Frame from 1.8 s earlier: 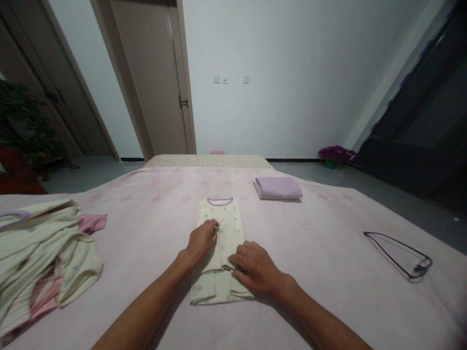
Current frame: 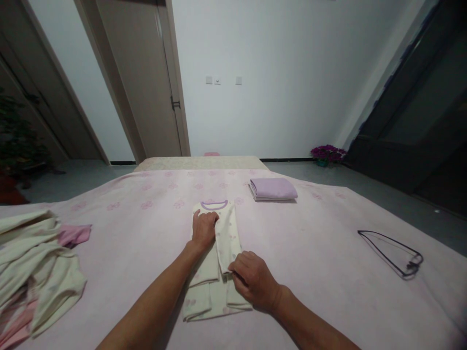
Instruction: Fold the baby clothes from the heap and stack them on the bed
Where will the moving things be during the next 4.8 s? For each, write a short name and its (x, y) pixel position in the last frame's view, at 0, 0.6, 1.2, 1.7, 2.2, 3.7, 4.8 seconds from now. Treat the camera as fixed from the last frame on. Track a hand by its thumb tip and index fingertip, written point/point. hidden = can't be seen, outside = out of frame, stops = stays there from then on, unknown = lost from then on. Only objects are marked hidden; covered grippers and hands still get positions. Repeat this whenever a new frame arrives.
left hand: (216, 222)/(218, 222) (230, 241)/(230, 226) (234, 246)/(231, 226) (234, 246)/(231, 226) (233, 251)/(236, 238) (222, 307)/(224, 305) (246, 311)/(244, 303)
right hand: (237, 276)/(231, 277) (236, 281)/(228, 280) (240, 208)/(236, 208) (231, 202)/(230, 200) (235, 222)/(230, 214) (239, 270)/(234, 270) (261, 305)/(257, 310)

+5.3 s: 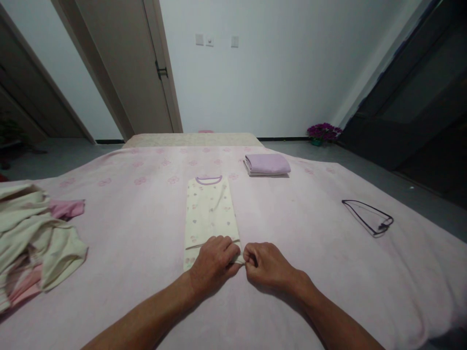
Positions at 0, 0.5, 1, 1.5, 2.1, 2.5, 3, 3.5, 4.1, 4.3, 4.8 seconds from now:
cream patterned baby shirt with purple collar: (212, 220) (211, 220) (211, 220) (211, 222) (212, 222) (211, 221) (211, 222) (211, 221) (209, 211) stops
left hand: (238, 262)/(235, 258) (238, 261)/(235, 259) (228, 246)/(230, 245) (222, 216)/(223, 201) (222, 219)/(223, 203) (189, 227)/(197, 220) (186, 237)/(193, 234) (188, 232)/(195, 229) (187, 217)/(190, 224) (190, 214)/(190, 218) (186, 219)/(184, 208)
right hand: (255, 265)/(250, 267) (249, 262)/(245, 263) (247, 247)/(239, 240) (240, 227)/(232, 227) (221, 195)/(222, 184) (236, 209)/(228, 201) (234, 226)/(225, 224) (231, 228)/(221, 219) (227, 213)/(222, 214) (226, 209)/(222, 209) (230, 208)/(230, 195)

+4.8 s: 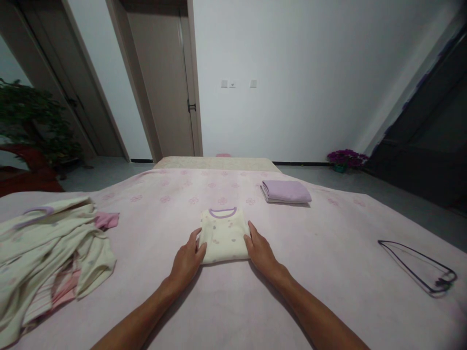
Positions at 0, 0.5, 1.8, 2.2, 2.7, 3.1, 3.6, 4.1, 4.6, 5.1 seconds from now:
cream patterned baby shirt with purple collar: (225, 236) (226, 237) (223, 237) (226, 253) (224, 232) (224, 229) (220, 230) (225, 230) (235, 231) (235, 223)
left hand: (204, 243)/(202, 231) (213, 243)/(216, 225) (201, 261)/(213, 245) (205, 268)/(217, 249) (206, 234)/(205, 238) (206, 226)/(200, 219) (197, 222)/(196, 225) (204, 229)/(196, 219) (218, 238)/(207, 224) (221, 231)/(207, 222)
right hand: (247, 236)/(248, 222) (241, 238)/(240, 220) (255, 260)/(241, 245) (252, 267)/(241, 247) (248, 230)/(244, 224) (244, 227)/(244, 217) (241, 236)/(238, 220) (260, 226)/(257, 217) (252, 234)/(244, 234) (237, 226)/(239, 220)

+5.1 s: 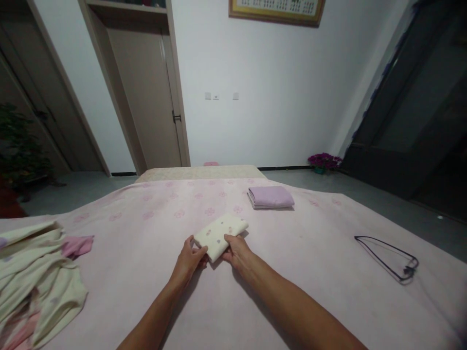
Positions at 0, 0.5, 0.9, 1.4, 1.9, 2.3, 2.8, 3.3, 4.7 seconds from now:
cream patterned baby shirt with purple collar: (221, 234) (256, 190) (273, 191) stops
cream patterned baby shirt with purple collar: (25, 264) (25, 264) (25, 264) (25, 264) (25, 264) (25, 264) (25, 264) (25, 264) (169, 262)
left hand: (208, 244)/(193, 236) (203, 242)/(196, 232) (204, 243)/(198, 233) (204, 244)/(199, 233) (205, 244)/(202, 235) (205, 245)/(204, 236) (203, 244)/(203, 233) (127, 227)/(126, 212) (162, 241)/(162, 233)
right hand: (224, 237)/(226, 230) (258, 197)/(263, 189) (270, 193)/(275, 187) (269, 192)/(268, 189) (263, 187)/(264, 180) (261, 192)/(263, 190) (234, 244)/(231, 234) (234, 244)/(230, 234) (235, 242)/(231, 238)

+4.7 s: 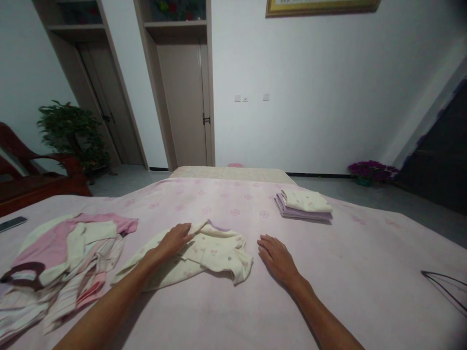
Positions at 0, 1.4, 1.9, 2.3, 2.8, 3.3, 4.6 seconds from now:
cream patterned baby shirt with purple collar: (198, 255) (232, 272) (238, 273) (233, 281) (224, 277) (253, 258) (236, 276)
left hand: (192, 234)/(191, 226) (239, 253)/(244, 253) (232, 250)/(230, 254) (234, 263)/(230, 280) (198, 247)/(199, 246) (203, 234)/(198, 239) (167, 198)/(167, 197)
right hand: (262, 249)/(257, 243) (254, 254)/(253, 238) (247, 251)/(246, 231) (253, 236)/(249, 229) (256, 256)/(261, 258) (291, 234)/(287, 219) (304, 202)/(304, 204)

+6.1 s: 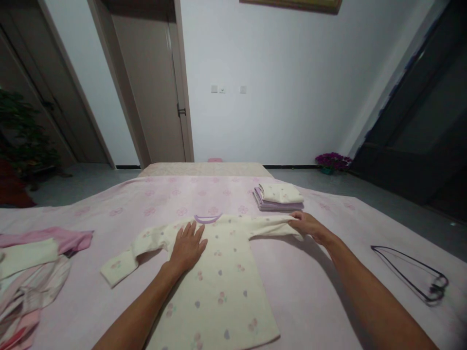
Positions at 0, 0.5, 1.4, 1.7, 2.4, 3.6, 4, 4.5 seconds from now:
right hand: (289, 225)/(288, 223) (296, 226)/(292, 218) (299, 223)/(305, 223) (303, 230)/(301, 222) (244, 235)/(247, 223) (232, 218)/(231, 217) (231, 212)/(231, 207) (254, 226)/(255, 216)

